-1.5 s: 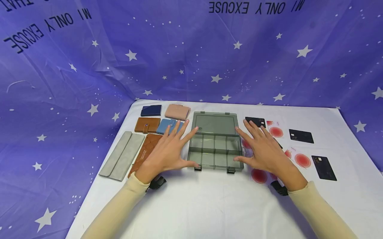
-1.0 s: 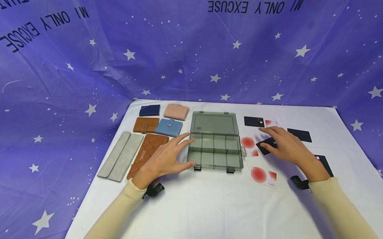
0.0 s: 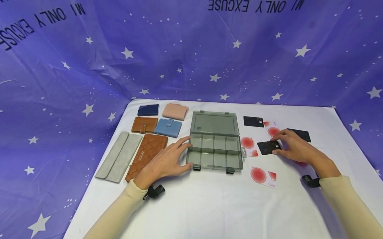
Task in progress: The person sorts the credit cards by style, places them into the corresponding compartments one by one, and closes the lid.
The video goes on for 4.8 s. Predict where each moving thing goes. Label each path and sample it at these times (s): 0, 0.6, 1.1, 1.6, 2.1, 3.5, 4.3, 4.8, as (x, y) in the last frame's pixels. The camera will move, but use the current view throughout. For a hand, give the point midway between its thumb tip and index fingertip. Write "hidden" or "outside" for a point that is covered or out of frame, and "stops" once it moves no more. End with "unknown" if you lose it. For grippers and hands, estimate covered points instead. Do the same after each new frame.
black credit card: (269, 147) (273, 148) (271, 139) (245, 134) (216, 137) (200, 142) stops
right hand: (272, 148) (279, 147) (280, 137) (253, 130) (221, 133) (207, 141) (211, 142) (243, 119)

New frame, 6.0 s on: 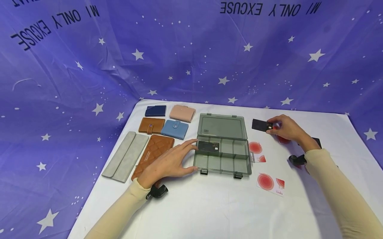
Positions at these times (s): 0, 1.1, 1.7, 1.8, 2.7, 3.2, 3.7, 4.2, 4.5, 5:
black credit card: (262, 125) (259, 124) (242, 127) (237, 132) (214, 145) (209, 146) stops
right hand: (268, 127) (267, 120) (251, 123) (245, 127) (220, 143) (217, 144) (216, 144) (216, 145) (218, 145) (243, 137)

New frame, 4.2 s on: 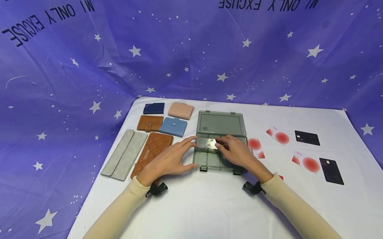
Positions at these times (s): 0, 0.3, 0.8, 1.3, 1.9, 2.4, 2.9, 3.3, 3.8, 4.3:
white and red credit card: (279, 135) (279, 135) (279, 135) (279, 135) (279, 135) (280, 136) (278, 137) (269, 130) (235, 141) (213, 156)
right hand: (215, 143) (217, 142) (243, 134) (273, 129) (284, 137) (287, 140) (289, 136) (279, 129) (245, 139) (221, 153)

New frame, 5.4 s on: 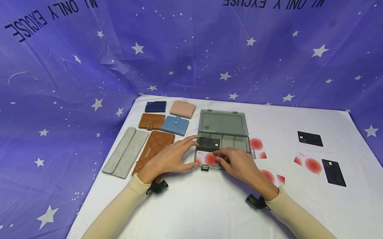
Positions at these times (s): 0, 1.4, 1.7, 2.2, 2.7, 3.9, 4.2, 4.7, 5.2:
white and red credit card: (258, 148) (258, 148) (258, 148) (259, 152) (261, 153) (257, 137) (235, 146) (214, 156) (208, 159)
right hand: (214, 158) (256, 137) (252, 142) (255, 147) (258, 148) (264, 133) (241, 142) (219, 152) (214, 157)

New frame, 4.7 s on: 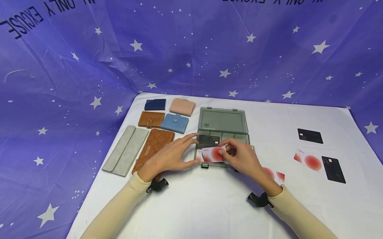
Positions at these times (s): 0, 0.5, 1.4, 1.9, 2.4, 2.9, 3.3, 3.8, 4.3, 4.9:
black credit card: (310, 136) (310, 136) (310, 136) (310, 136) (310, 136) (310, 136) (310, 136) (309, 137) (310, 136) (300, 129)
right hand: (218, 150) (214, 155) (216, 156) (231, 140) (272, 126) (311, 128) (316, 134) (317, 139) (320, 139) (314, 127)

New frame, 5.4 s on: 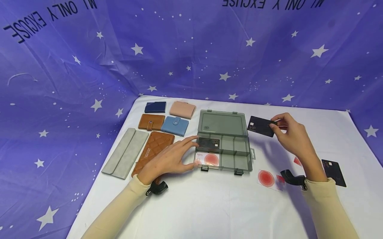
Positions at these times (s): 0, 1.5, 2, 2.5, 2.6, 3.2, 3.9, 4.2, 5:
black credit card: (262, 127) (209, 142) stops
right hand: (272, 123) (217, 141) (215, 141) (220, 141) (226, 140) (262, 143) (272, 174) (275, 181) (277, 179)

